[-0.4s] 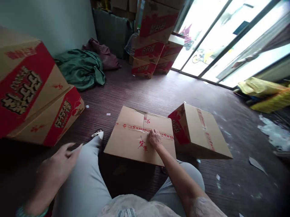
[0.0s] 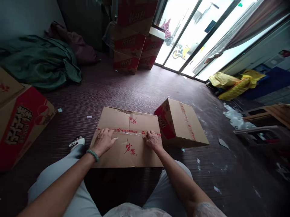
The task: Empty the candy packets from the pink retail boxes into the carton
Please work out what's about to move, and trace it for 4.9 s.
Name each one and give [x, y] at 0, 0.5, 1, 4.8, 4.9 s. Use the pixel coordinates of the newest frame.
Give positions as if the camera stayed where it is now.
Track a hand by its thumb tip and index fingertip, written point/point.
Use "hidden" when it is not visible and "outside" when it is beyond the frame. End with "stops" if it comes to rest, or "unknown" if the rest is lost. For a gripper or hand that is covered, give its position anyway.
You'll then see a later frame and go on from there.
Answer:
brown cardboard carton: [128, 140] [129, 140] [126, 139] [112, 140] [112, 143]
left hand: [116, 138]/[113, 133] [114, 130]/[107, 129] [105, 128]/[102, 130] [96, 129]/[88, 122] [99, 129]/[88, 121]
right hand: [146, 136]/[147, 136] [144, 132]/[146, 135] [151, 149]/[157, 153] [107, 183]/[113, 179] [106, 159]/[112, 157]

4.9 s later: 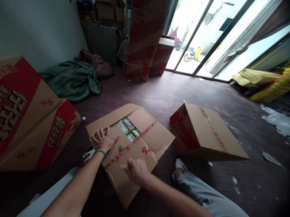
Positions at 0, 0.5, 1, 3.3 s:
brown cardboard carton: [129, 149] [129, 147] [138, 156] [132, 161]
left hand: [117, 134]/[108, 127] [118, 134]/[107, 126] [117, 133]/[107, 125] [104, 146]/[96, 143]
right hand: [125, 166]/[130, 164] [130, 147]/[138, 145] [172, 188]/[175, 183] [175, 168]/[172, 166]

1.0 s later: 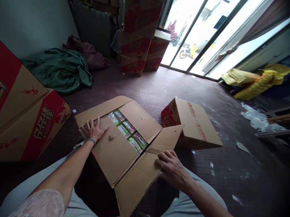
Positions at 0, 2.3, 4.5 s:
brown cardboard carton: [126, 145] [122, 150] [122, 158]
left hand: [107, 125]/[97, 117] [94, 137]/[85, 134] [83, 141]/[76, 135]
right hand: [153, 169]/[157, 165] [161, 155]/[159, 154] [146, 150]/[149, 144]

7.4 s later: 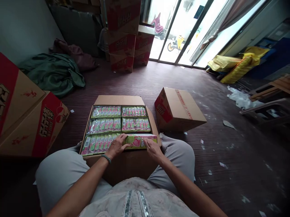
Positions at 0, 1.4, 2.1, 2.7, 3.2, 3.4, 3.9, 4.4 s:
green and pink candy box: [141, 142] [139, 136] [138, 137] [138, 138] [169, 126] [176, 136] [180, 140] [180, 140]
small white tool: hidden [156, 129] hidden hidden [182, 124] [187, 133] [152, 127] [151, 126]
left hand: [128, 144]/[129, 134] [123, 143]/[125, 131] [122, 144]/[125, 132] [123, 144]/[125, 133] [133, 125]/[127, 117] [133, 130]/[129, 116] [136, 132]/[131, 123] [137, 132]/[133, 121]
right hand: [145, 139]/[142, 141] [154, 134]/[156, 128] [147, 136]/[146, 136] [144, 145]/[140, 130] [177, 128]/[176, 118] [184, 133]/[185, 133] [152, 127]/[153, 130] [152, 127]/[151, 129]

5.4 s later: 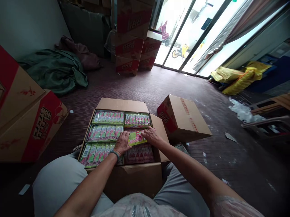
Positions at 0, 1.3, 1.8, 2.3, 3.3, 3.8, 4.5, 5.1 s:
green and pink candy box: [137, 138] [175, 129] [183, 154] [183, 154] [183, 154] [183, 154] [183, 154] hidden
green and pink candy box: [100, 154] [106, 153] [126, 152] [136, 150] [138, 149] [141, 152] [139, 147] [182, 151]
left hand: [130, 145]/[131, 134] [101, 142]/[89, 142] [114, 144]/[105, 147] [124, 153]/[118, 141] [126, 161]/[125, 146] [125, 161]/[129, 148] [113, 136]/[109, 125] [108, 140]/[107, 128]
right hand: [145, 136]/[143, 135] [180, 138]/[187, 136] [149, 141]/[147, 141] [156, 139]/[153, 140] [130, 154]/[129, 154] [156, 151]/[153, 150] [145, 156]/[146, 145] [181, 138]/[182, 140]

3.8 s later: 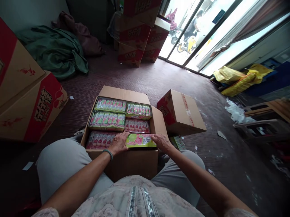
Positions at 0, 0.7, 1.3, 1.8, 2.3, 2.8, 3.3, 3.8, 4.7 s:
green and pink candy box: [140, 140] [139, 136] [178, 143] [184, 141] stops
green and pink candy box: [107, 120] [110, 120] [110, 122] [108, 122] [110, 123] [111, 124] [112, 132] [120, 135] [128, 134]
left hand: [126, 146]/[130, 135] [115, 123]/[112, 113] [110, 127]/[109, 116] [107, 136]/[112, 125] [106, 122]/[104, 109] [111, 125]/[108, 113] [102, 138]/[99, 129] [109, 141]/[110, 129] [113, 140]/[116, 130]
right hand: [156, 140]/[152, 139] [146, 143]/[146, 134] [179, 129]/[180, 132] [121, 125]/[124, 127] [123, 127]/[124, 125] [123, 131]/[124, 127] [133, 135]/[133, 131] [131, 131]/[130, 131] [128, 134]/[127, 135]

